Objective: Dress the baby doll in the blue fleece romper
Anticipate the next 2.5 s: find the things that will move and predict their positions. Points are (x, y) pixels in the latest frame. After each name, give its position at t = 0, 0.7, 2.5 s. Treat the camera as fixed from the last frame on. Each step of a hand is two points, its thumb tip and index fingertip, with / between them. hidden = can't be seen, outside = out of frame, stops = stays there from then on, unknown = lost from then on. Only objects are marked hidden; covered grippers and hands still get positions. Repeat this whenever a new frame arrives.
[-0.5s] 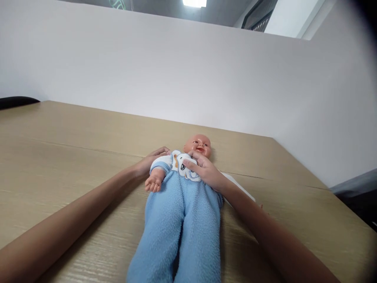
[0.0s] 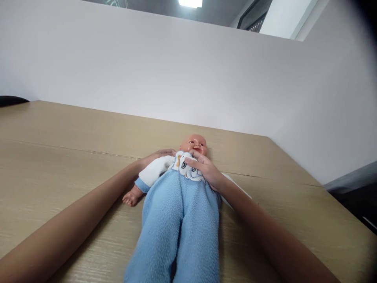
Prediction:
blue fleece romper: (181, 208) (181, 213) (183, 216)
left hand: (178, 155)/(175, 156) (176, 154)/(173, 155) (159, 167)/(155, 170)
right hand: (183, 159)/(181, 158) (186, 165)/(193, 169) (213, 181)/(215, 168)

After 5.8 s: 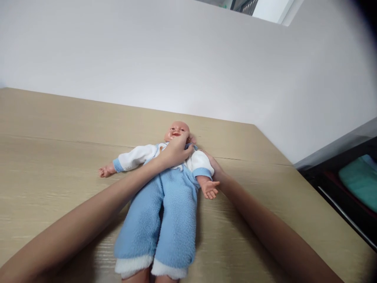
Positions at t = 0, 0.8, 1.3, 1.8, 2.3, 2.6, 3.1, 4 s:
left hand: (190, 145)/(193, 143) (189, 147)/(192, 144) (189, 151)/(189, 149) (190, 157)/(189, 155) (149, 162)/(150, 163) (149, 161)/(145, 168) (194, 161)/(194, 156) (202, 159)/(203, 150)

